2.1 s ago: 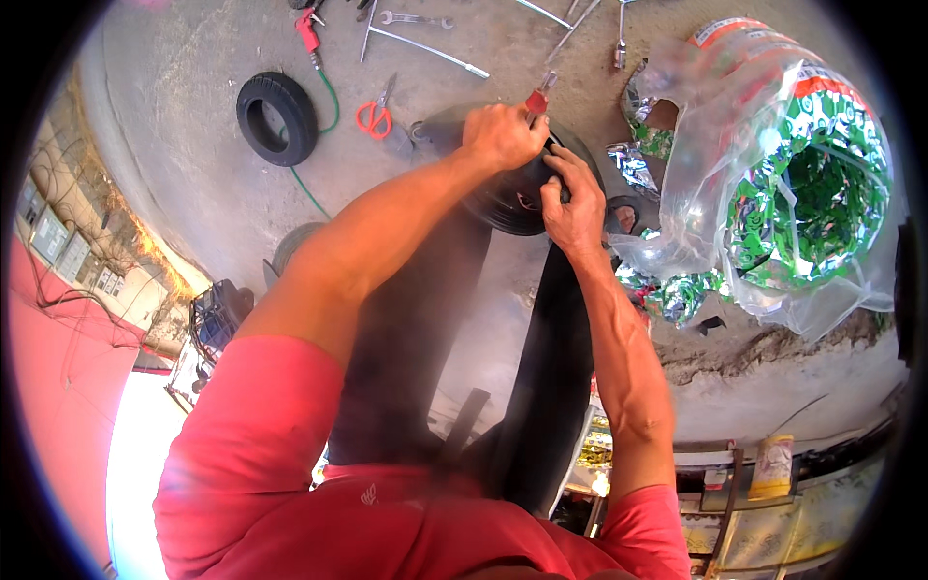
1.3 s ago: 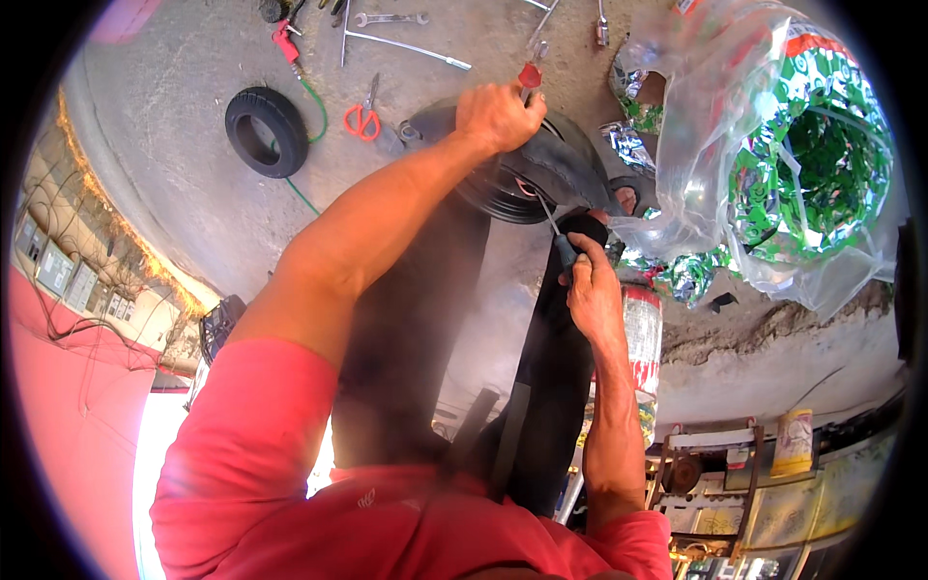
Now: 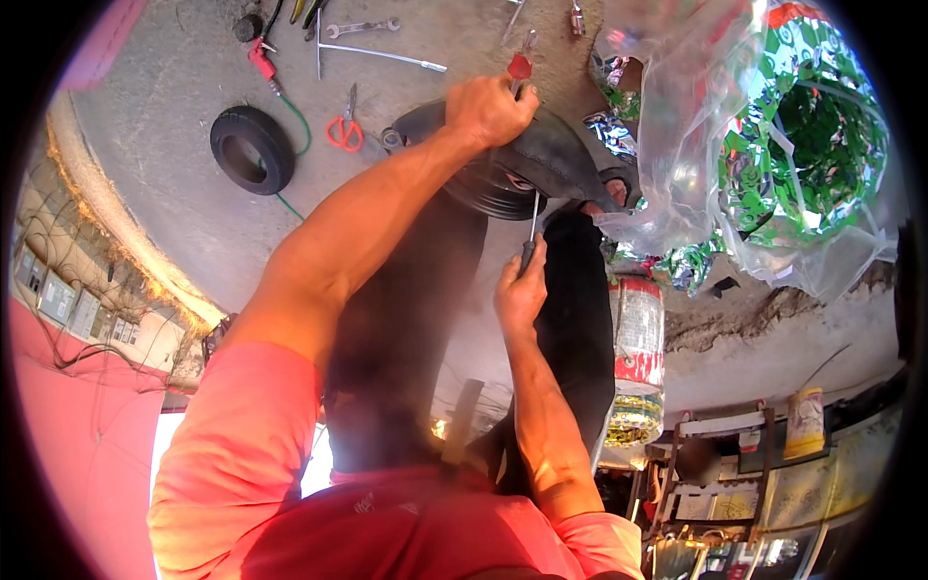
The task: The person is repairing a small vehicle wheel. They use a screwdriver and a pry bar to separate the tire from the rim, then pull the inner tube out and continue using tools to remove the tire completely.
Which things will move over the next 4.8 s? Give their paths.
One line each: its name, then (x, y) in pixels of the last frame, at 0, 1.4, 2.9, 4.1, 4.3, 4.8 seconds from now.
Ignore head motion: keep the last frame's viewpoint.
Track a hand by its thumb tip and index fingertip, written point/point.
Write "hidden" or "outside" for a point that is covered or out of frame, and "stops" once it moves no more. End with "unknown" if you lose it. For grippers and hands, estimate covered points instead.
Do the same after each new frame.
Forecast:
small black tire on wheel rim: (510, 157) (503, 165) (512, 161) (517, 160) (524, 159) (536, 164)
red-handled metal pry bar: (516, 90) (516, 129) (476, 109) (430, 138) (437, 139) (453, 142)
dark-handled screwdriver: (529, 246) (575, 221) (528, 250) hidden hidden hidden
left hand: (536, 93)/(514, 95) (528, 134)/(518, 131) (498, 113)/(489, 117) (446, 116)/(452, 127) (454, 118)/(460, 129) (473, 115)/(474, 129)
right hand: (518, 261)/(543, 235) (564, 224)/(572, 213) (535, 247)/(540, 243) (551, 191)/(531, 189) (558, 191)/(529, 205) (564, 193)/(558, 210)

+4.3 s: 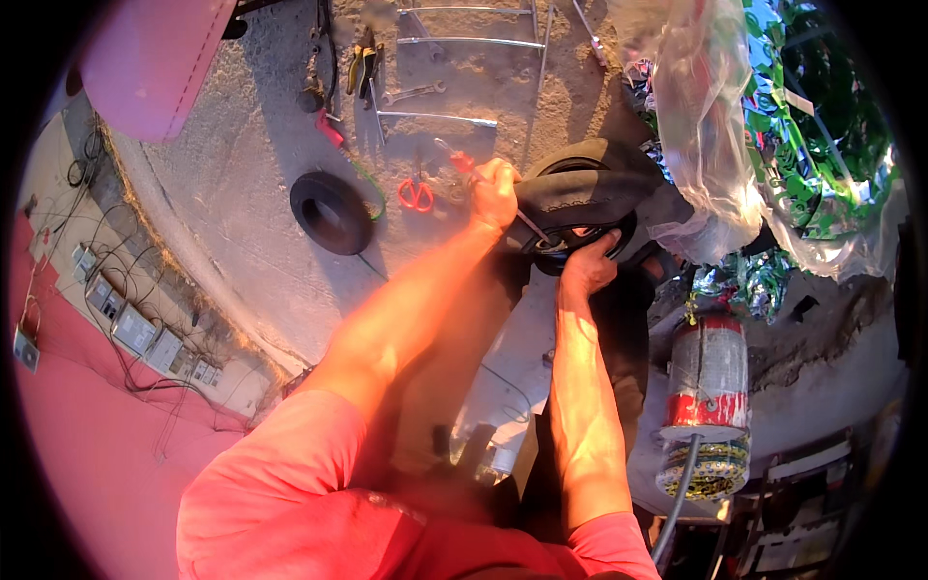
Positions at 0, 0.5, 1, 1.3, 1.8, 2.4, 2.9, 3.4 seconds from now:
small black tire on wheel rim: (580, 200) (592, 204) (592, 198) (563, 195) (555, 208) (555, 215) (577, 186) (585, 207)
red-handled metal pry bar: (494, 191) (509, 192) (527, 169) (516, 150) (523, 147) (557, 160) (600, 138) (632, 207)
left hand: (506, 169)/(515, 179) (523, 163)/(528, 177) (541, 149)/(541, 161) (527, 133)/(530, 145) (537, 142)/(544, 148) (519, 173)/(514, 187) (530, 128)/(534, 148) (547, 150)/(549, 176)
right hand: (618, 228)/(594, 248) (624, 230)/(624, 249) (629, 224)/(635, 238) (580, 205)/(610, 163) (532, 189)/(537, 139) (543, 185)/(551, 155) (566, 155)/(565, 127) (634, 181)/(620, 178)

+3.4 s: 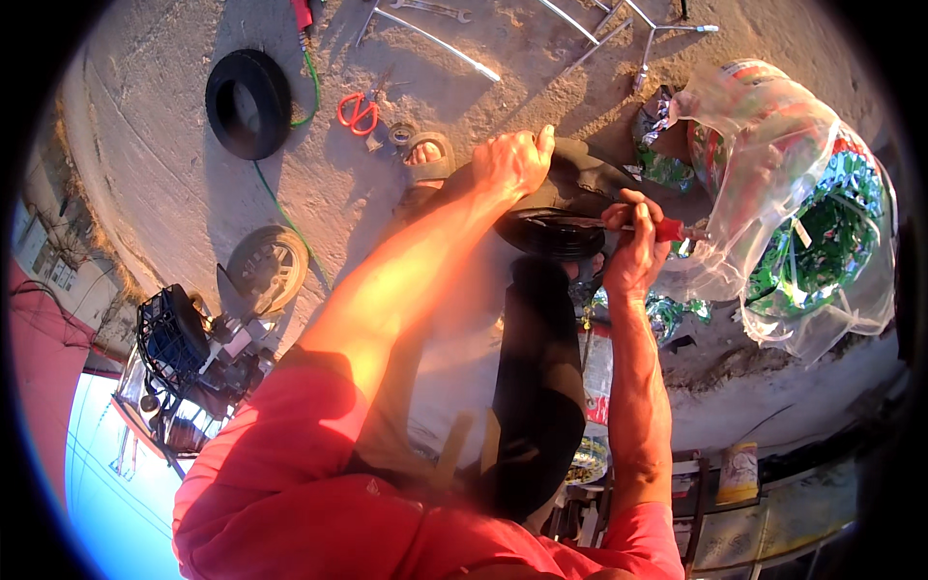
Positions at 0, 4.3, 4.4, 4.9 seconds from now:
small black tire on wheel rim: (554, 199) (561, 223) (557, 218) (561, 214)
red-handled metal pry bar: (624, 225) (567, 319) (558, 306) (548, 293)
left hand: (548, 132)/(527, 154) (561, 198)/(540, 209) (557, 196)/(539, 207) (532, 163)/(513, 174)
right hand: (636, 205)/(623, 196) (600, 294)/(591, 292) (586, 283)/(577, 281) (571, 251)/(567, 256)

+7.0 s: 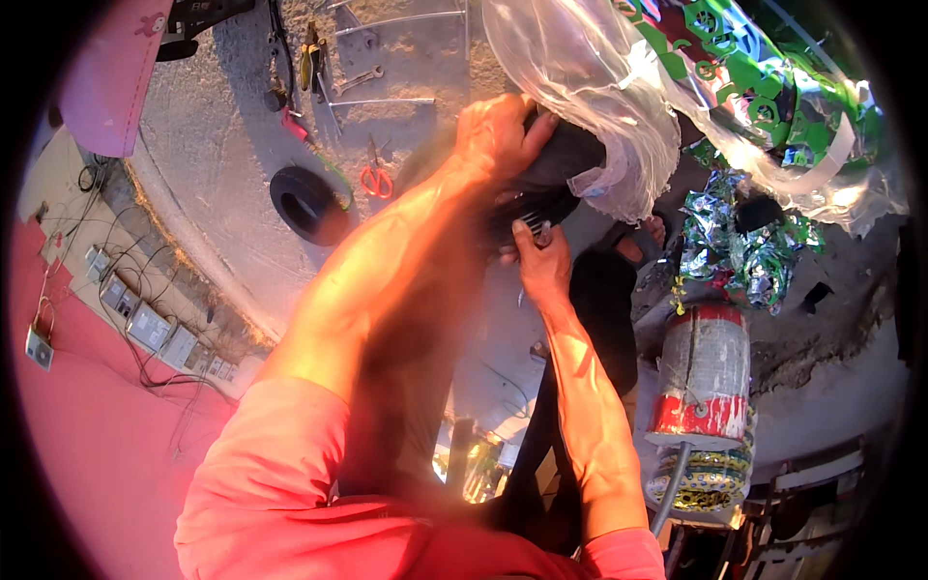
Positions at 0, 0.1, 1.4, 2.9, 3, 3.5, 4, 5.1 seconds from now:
small black tire on wheel rim: (534, 171) (532, 168) (470, 150) (451, 153) (451, 146) (450, 137) (452, 128) (453, 128)
red-handled metal pry bar: (534, 238) (532, 233) (480, 196) (559, 334) (542, 331) (538, 266) (528, 237) (503, 235)
left hand: (550, 127)/(531, 122) (542, 121)/(521, 120) (509, 100)/(494, 70) (415, 152)/(403, 96) (419, 141)/(406, 88) (433, 105)/(414, 61) (434, 77)/(426, 54) (444, 80)/(425, 76)
right hand: (516, 223)/(522, 231) (511, 220)/(519, 227) (466, 194)/(481, 198) (532, 424)/(533, 361) (519, 436)/(516, 372) (542, 333)/(549, 282) (542, 293)/(544, 251) (516, 295)/(521, 260)

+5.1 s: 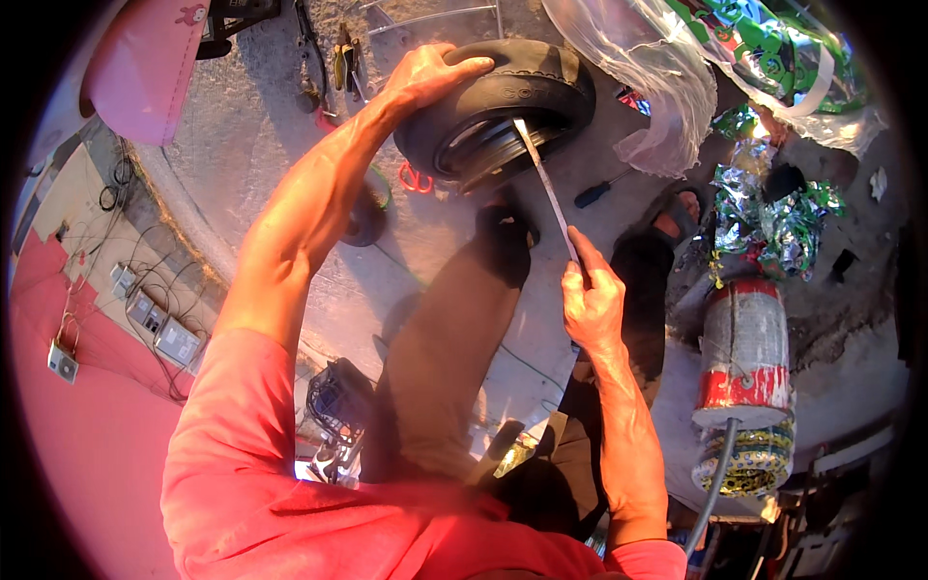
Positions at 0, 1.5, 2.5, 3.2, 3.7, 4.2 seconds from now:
small black tire on wheel rim: (496, 112) (546, 210) (557, 213) (592, 192) (593, 199) (605, 217)
red-handled metal pry bar: (555, 207) (607, 308) (623, 289) (601, 268) (586, 263) (581, 255)
left hand: (485, 65)/(464, 64) (517, 220)/(511, 207) (533, 232)/(532, 233) (594, 215)/(571, 202) (588, 228)/(568, 209) (564, 177)/(547, 144)
right hand: (571, 266)/(574, 231) (642, 360)/(628, 325) (634, 310)/(616, 278) (583, 299)/(604, 273) (563, 297)/(589, 272) (552, 294)/(582, 267)

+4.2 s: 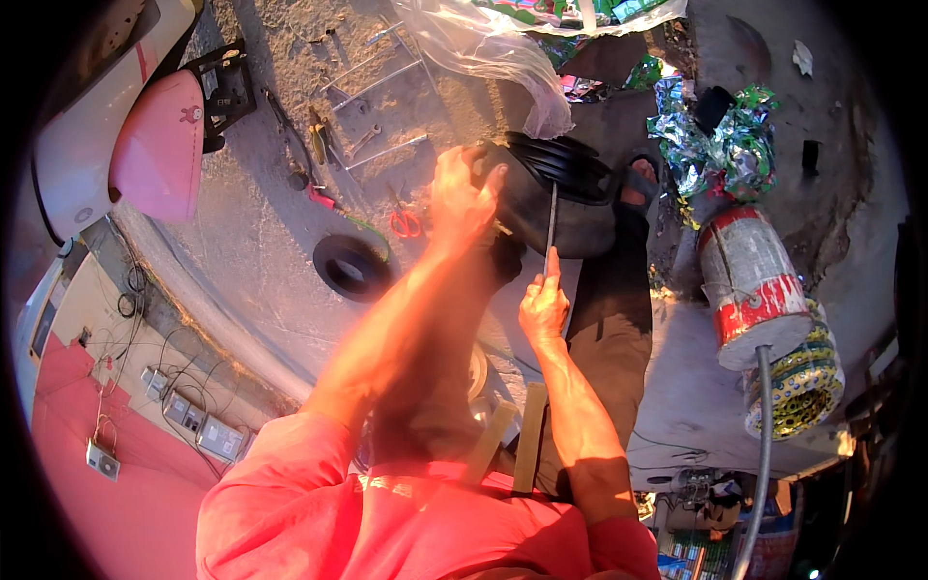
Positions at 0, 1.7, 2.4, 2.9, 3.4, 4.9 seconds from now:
small black tire on wheel rim: (548, 193) (542, 168) (545, 171) (529, 172) (524, 191) (533, 185)
red-handled metal pry bar: (551, 239) (594, 213) (601, 227) (576, 222) (540, 227) (527, 211)
dark-handled screwdriver: hidden (516, 200) (557, 239) (578, 260) (428, 241) (503, 198)
left hand: (502, 172)/(482, 152) (521, 202)/(522, 198) (569, 202)/(575, 197) (554, 277)/(558, 273) (414, 287)/(416, 270) (511, 213)/(478, 204)
right hand: (538, 282)/(555, 249) (588, 250)/(603, 215) (594, 266)/(610, 229) (571, 266)/(584, 228) (526, 272)/(547, 236) (503, 259)/(532, 221)

